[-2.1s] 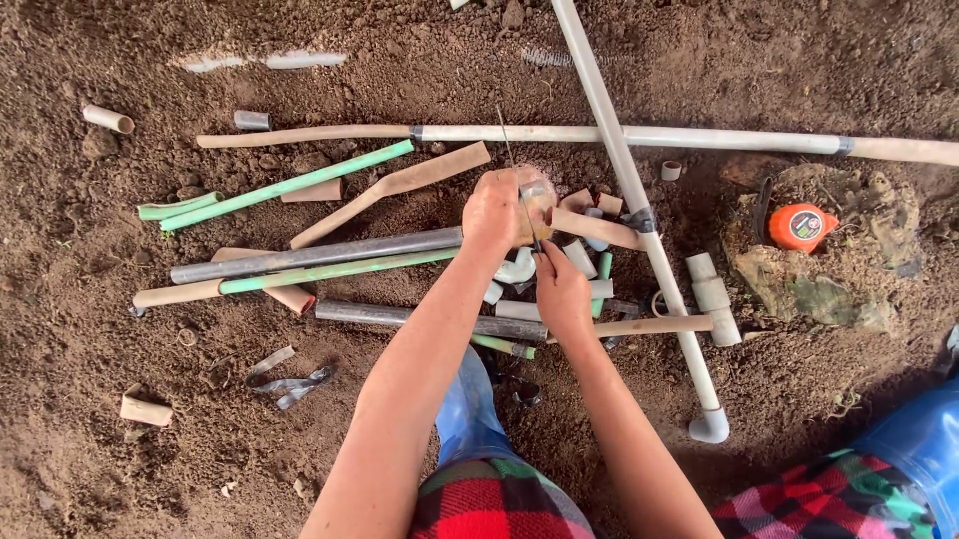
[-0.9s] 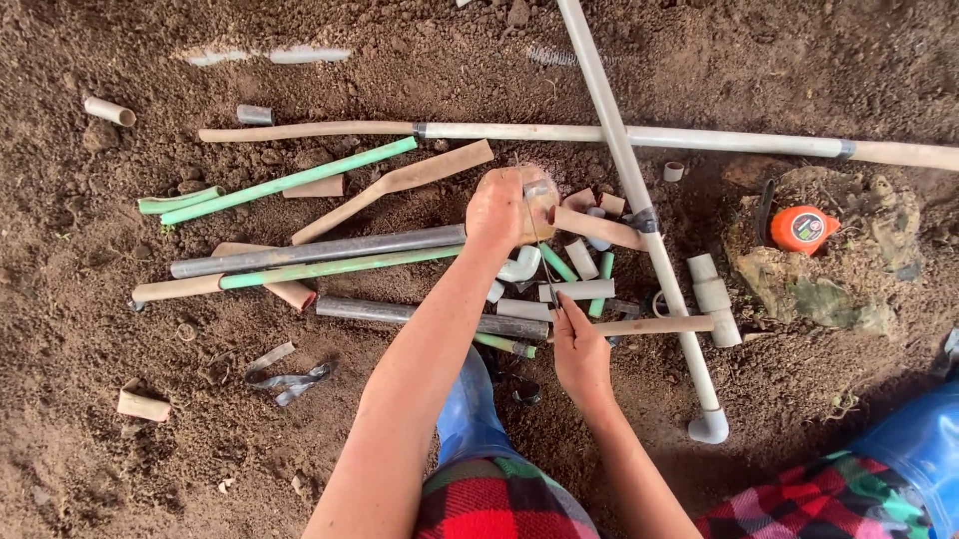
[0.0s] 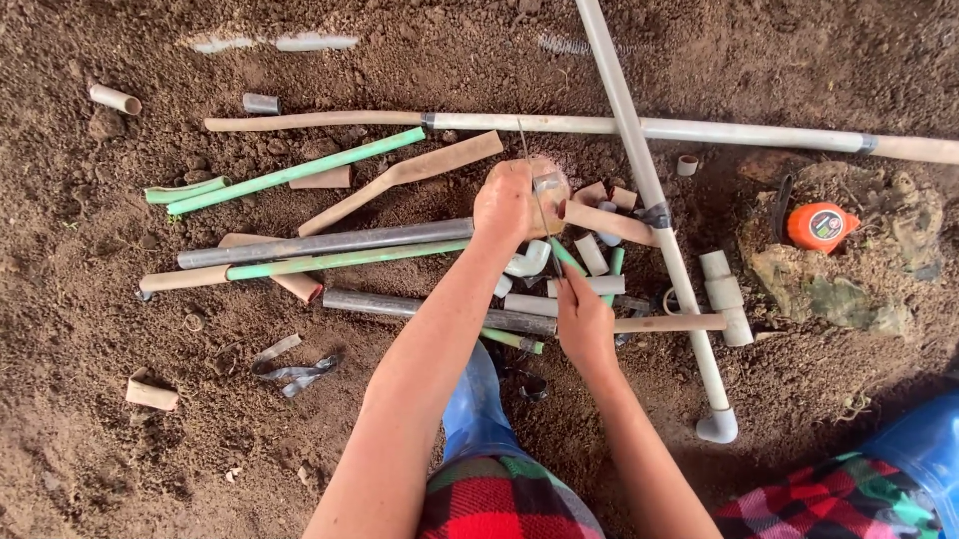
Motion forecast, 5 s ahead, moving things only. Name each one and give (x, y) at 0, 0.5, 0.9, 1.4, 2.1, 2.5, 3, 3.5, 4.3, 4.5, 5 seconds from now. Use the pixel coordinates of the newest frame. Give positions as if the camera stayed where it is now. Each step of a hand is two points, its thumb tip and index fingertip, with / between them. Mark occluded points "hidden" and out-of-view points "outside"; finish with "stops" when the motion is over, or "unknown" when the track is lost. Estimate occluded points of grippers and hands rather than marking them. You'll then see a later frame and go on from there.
thin hacksaw blade: (539, 201) (531, 177) (545, 217) (550, 231) (545, 218) (547, 225) (530, 186) (542, 221) (546, 238) stops
left hand: (518, 166)/(527, 178) (519, 166)/(531, 170) (520, 165)/(529, 177) (518, 166)/(528, 177) (521, 163)/(525, 177) (517, 169)/(527, 180) (517, 170)/(532, 180) (519, 171)/(530, 183) (531, 190)/(525, 183) (515, 169)/(537, 176) (522, 212)/(516, 192)
right hand: (562, 283)/(563, 264) (555, 254)/(557, 241) (567, 295)/(567, 277) (570, 298)/(569, 282) (566, 298)/(567, 281) (569, 296)/(569, 283) (560, 263)/(558, 248) (569, 298)/(566, 285) (571, 308)/(569, 294) stops

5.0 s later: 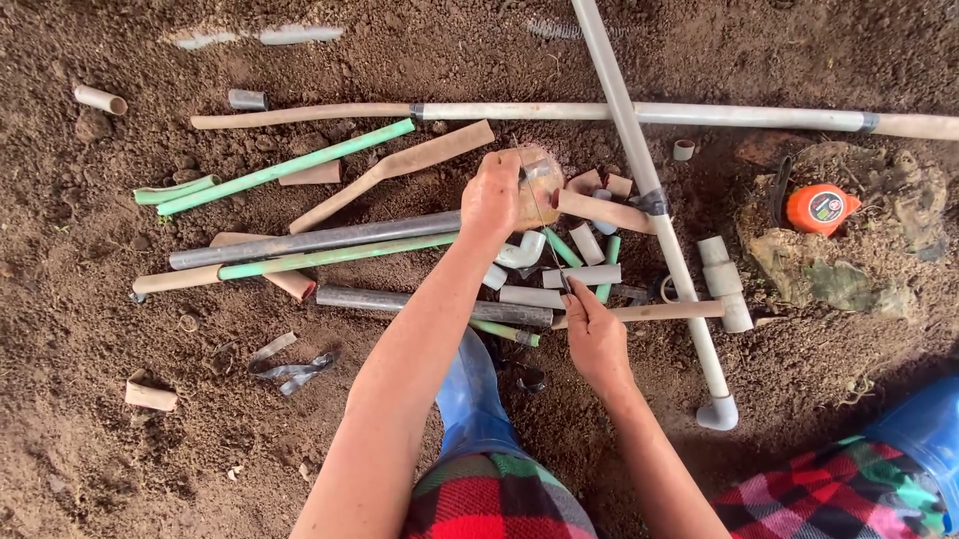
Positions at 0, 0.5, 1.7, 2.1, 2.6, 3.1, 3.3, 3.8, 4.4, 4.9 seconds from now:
thin hacksaw blade: (544, 228) (547, 233) (552, 241) (550, 239) (549, 241) (550, 225) (547, 225) (546, 227) (541, 205) (543, 214)
left hand: (519, 197)/(512, 176) (512, 168)/(520, 154) (528, 188)/(527, 175) (527, 183)/(523, 170) (527, 181)/(518, 171) (526, 180)/(517, 170) (526, 181)/(519, 172) (522, 178)/(517, 170) (513, 165)/(513, 166) (513, 165)/(516, 167)

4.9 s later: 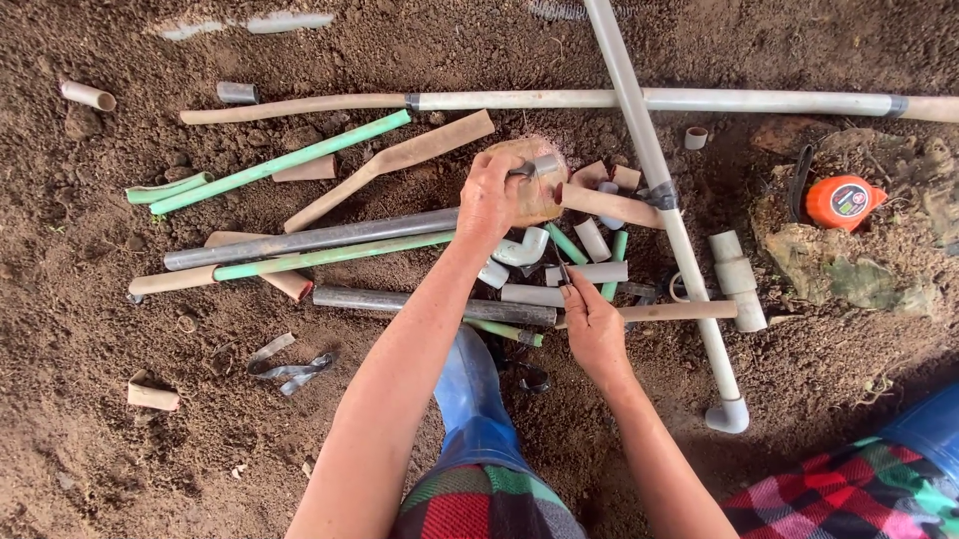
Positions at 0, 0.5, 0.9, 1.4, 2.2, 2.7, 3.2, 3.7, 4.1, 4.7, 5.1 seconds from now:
left hand: (513, 158)/(517, 160) (527, 170)/(521, 165) (533, 170)/(527, 165) (530, 171)/(522, 164) (517, 167)/(513, 164) (525, 178)/(518, 169) stops

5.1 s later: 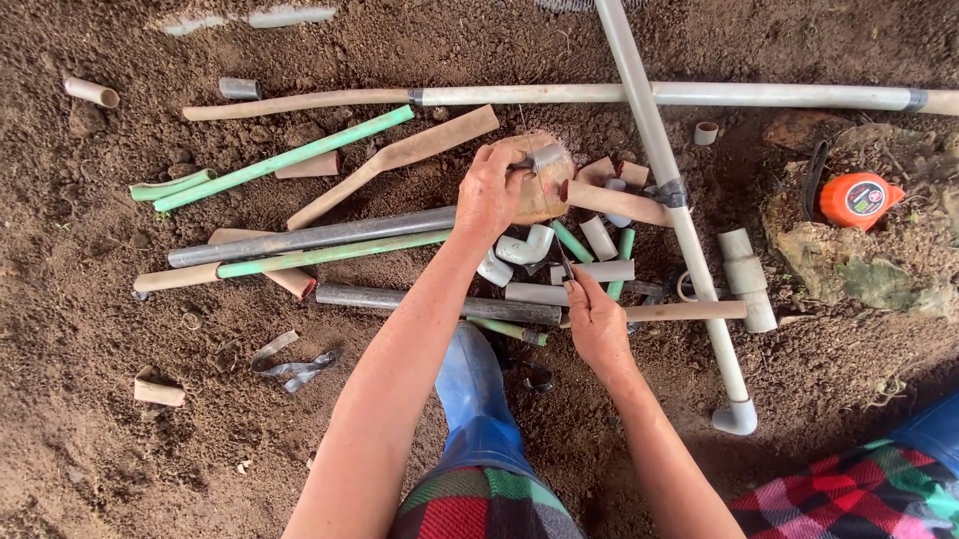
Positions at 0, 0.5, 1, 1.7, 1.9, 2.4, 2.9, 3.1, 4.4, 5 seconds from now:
thin hacksaw blade: (544, 195) (541, 186) (550, 210) (539, 164) (544, 195) (545, 193) (540, 169) (544, 167) (548, 174) (540, 163)
right hand: (568, 282)/(565, 268) (564, 277)/(566, 259) (573, 287)/(574, 271) (571, 261)/(569, 248) (571, 274)/(569, 260) (572, 276)/(570, 266) (565, 257)/(565, 249) (566, 256)/(566, 248) (567, 263)/(572, 254) (567, 255)/(572, 246)

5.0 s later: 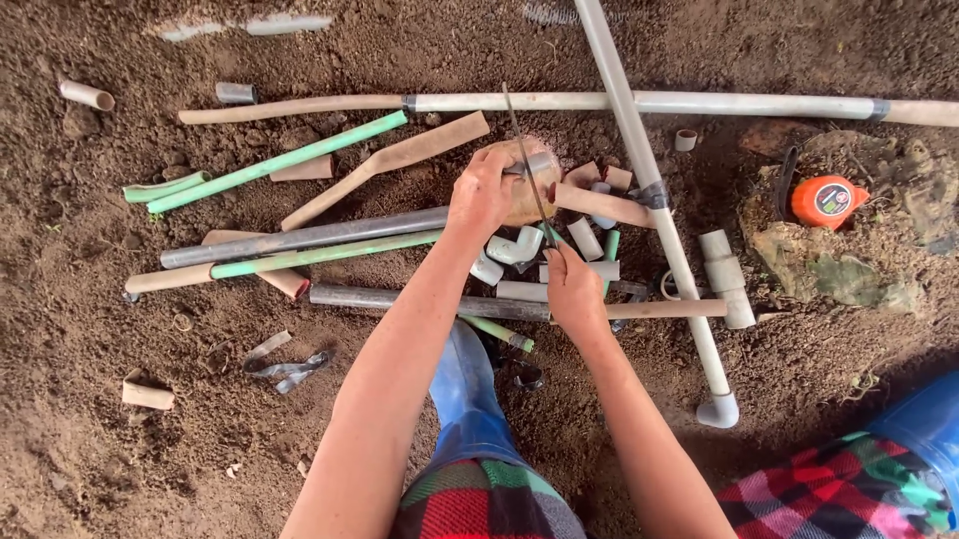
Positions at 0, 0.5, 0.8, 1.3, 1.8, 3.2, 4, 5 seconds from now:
thin hacksaw blade: (529, 168) (525, 172) (542, 191) (544, 186) (539, 177) (539, 188) (530, 156) (527, 154)
left hand: (518, 180)/(511, 166) (498, 157)/(511, 158) (520, 177)/(512, 164) (522, 177)/(515, 162) (509, 155)/(515, 151) (520, 178)/(508, 165) stops

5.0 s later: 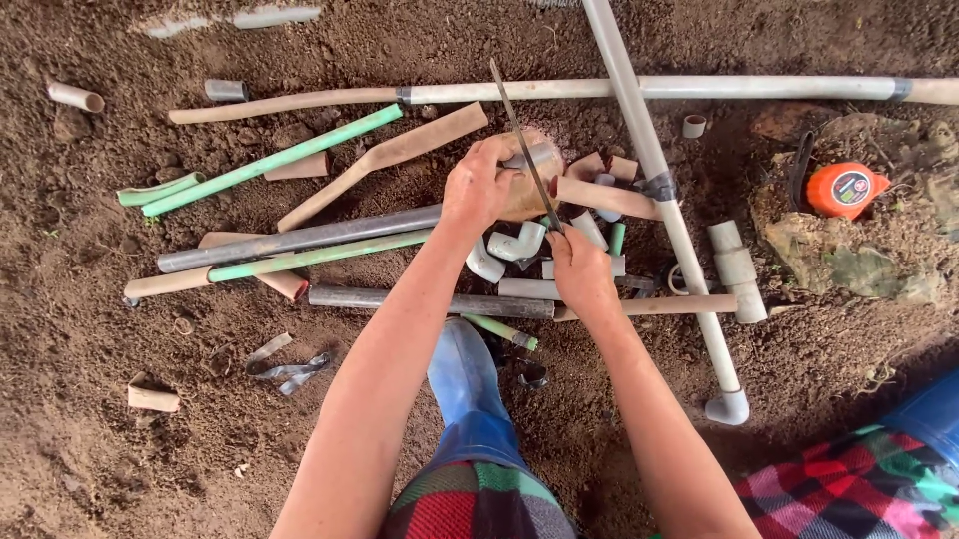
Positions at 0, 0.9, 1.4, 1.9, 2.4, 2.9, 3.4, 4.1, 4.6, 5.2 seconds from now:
thin hacksaw blade: (526, 148) (540, 183) (534, 181) (525, 161) (525, 165) (527, 173) (527, 178) (523, 163) stops
right hand: (557, 237)/(562, 229) (559, 266)/(564, 259) (556, 264)/(563, 255) (549, 248)/(557, 240) (550, 250)/(558, 240) (551, 254)/(560, 244) (548, 262)/(558, 251) (550, 252)/(560, 244) (546, 251)/(558, 245) (541, 249)/(553, 240)

